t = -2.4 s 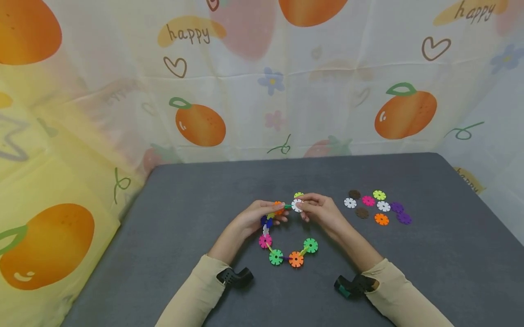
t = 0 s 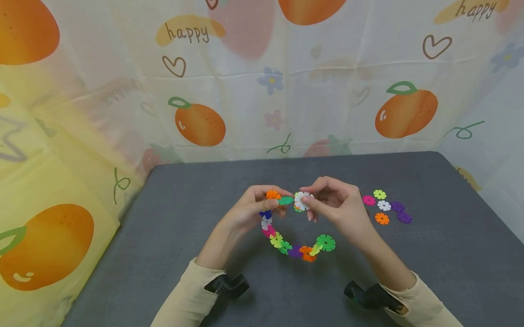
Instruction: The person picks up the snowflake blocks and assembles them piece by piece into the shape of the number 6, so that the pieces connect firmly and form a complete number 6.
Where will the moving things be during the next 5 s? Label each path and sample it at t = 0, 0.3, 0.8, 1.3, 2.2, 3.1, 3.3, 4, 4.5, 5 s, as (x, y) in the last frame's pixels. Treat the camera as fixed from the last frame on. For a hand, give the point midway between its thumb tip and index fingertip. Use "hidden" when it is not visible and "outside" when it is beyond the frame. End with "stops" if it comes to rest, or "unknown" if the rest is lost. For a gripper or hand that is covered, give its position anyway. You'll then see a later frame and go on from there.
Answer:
multicolored snowflake block chain: (292, 230) (288, 222) (284, 217) (290, 235) (289, 240) (290, 237) (290, 237) (287, 229) (287, 237) (289, 238)
white snowflake block: (303, 201) (304, 199) (304, 199) (302, 201) (299, 212) (298, 207) (299, 207) (306, 194) (307, 196) (306, 201)
left hand: (280, 200) (283, 200) (282, 202) (285, 203) (285, 212) (285, 207) (285, 207) (280, 189) (283, 193) (285, 206)
right hand: (298, 198) (300, 200) (302, 201) (297, 199) (294, 210) (293, 203) (292, 204) (302, 189) (301, 191) (299, 195)

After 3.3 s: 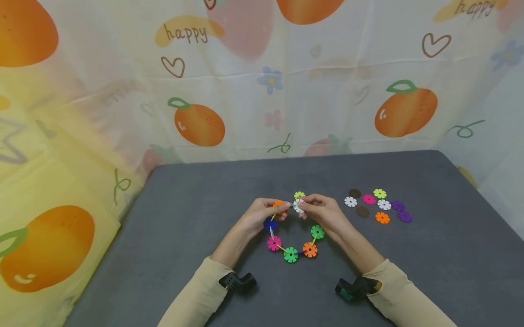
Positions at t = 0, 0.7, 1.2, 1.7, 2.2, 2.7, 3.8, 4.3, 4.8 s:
white snowflake block: (299, 206) (306, 194) (307, 196) (306, 201) (304, 200) (302, 196) (294, 208) (295, 210) (288, 205)
left hand: (285, 207) (280, 189) (283, 193) (285, 205) (287, 204) (286, 200) (275, 200) (287, 204) (282, 203)
right hand: (292, 203) (301, 189) (301, 191) (299, 194) (297, 194) (297, 186) (301, 208) (297, 203) (298, 202)

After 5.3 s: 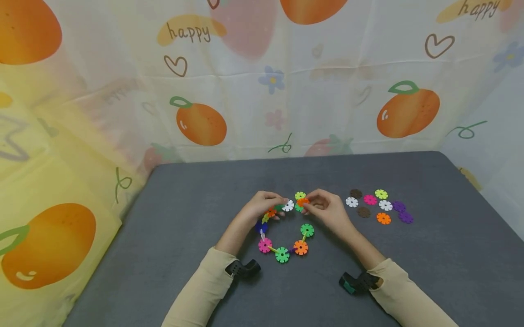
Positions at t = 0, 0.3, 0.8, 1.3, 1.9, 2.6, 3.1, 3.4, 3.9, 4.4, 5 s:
orange snowflake block: (303, 202) (300, 205) (300, 206) (301, 203) (301, 202) (300, 202) (299, 203) (297, 203) stops

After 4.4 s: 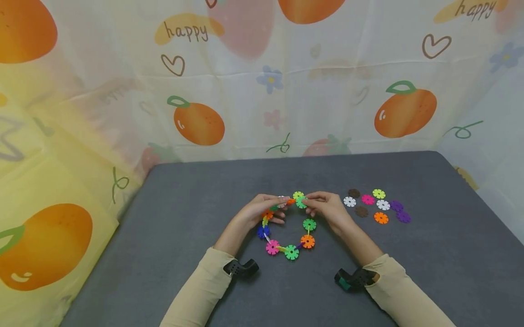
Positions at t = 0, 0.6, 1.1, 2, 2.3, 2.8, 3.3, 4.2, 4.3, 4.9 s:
white snowflake block: (282, 200) (281, 202) (282, 205) (280, 209) (280, 210) (274, 212) stops
orange snowflake block: (291, 202) (291, 203) (292, 206) (288, 207) (288, 207) (282, 208) stops
green snowflake block: (301, 203) (300, 204) (300, 205) (296, 207) (296, 207) (291, 208) stops
yellow snowflake block: (298, 195) (298, 195) (298, 195) (298, 195) (298, 196) (303, 198) (302, 206) stops

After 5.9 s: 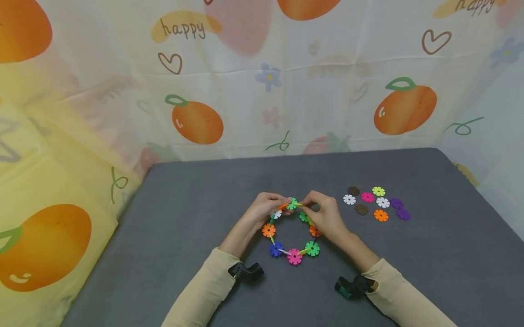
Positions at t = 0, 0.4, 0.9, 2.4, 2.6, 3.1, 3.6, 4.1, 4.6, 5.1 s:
pink snowflake block: (368, 196) (368, 196) (368, 196) (368, 196) (368, 196) (368, 196) (368, 196) (368, 196) (360, 197) (346, 192)
white snowflake block: (383, 202) (383, 202) (383, 202) (383, 202) (383, 202) (383, 202) (383, 202) (383, 202) (372, 203) (355, 197)
orange snowflake block: (382, 214) (382, 214) (382, 214) (382, 214) (382, 214) (382, 214) (382, 214) (382, 214) (376, 217) (361, 213)
brown snowflake block: (354, 191) (354, 191) (354, 191) (354, 191) (354, 191) (354, 191) (354, 191) (354, 191) (351, 190) (342, 183)
purple snowflake block: (396, 203) (396, 203) (396, 203) (396, 203) (396, 203) (396, 203) (396, 203) (388, 200) (381, 197) hidden
purple snowflake block: (403, 213) (403, 213) (403, 213) (403, 213) (403, 213) (403, 213) (403, 213) (392, 210) (381, 206) hidden
left hand: (287, 201) (282, 199) (284, 202) (291, 205) (284, 200) (276, 211) (277, 216) stops
right hand: (294, 207) (303, 209) (301, 203) (298, 202) (303, 201) (309, 204) (349, 183) (390, 181) (385, 182) (355, 182)

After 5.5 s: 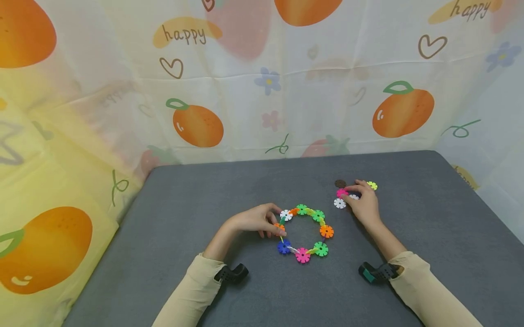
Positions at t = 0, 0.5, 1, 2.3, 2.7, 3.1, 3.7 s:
multicolored snowflake block chain: (303, 233) (303, 231) (296, 229) (293, 239) (293, 239) (294, 239) (298, 240)
white snowflake block: (287, 215) (291, 208) (300, 205) (309, 220) (310, 219) stops
orange snowflake block: (294, 212) (300, 207) (307, 211) (315, 230) (316, 230) stops
green snowflake block: (302, 210) (309, 206) (314, 216) (319, 239) (320, 239) stops
yellow snowflake block: (310, 212) (316, 212) (317, 225) (316, 250) (317, 250) (317, 250) (321, 249)
pink snowflake block: (342, 193) (337, 184) (318, 201) (302, 207) stops
left hand: (279, 220) (281, 212) (276, 204) (286, 208) stops
right hand: (340, 192) (333, 185) (315, 196) (300, 207) stops

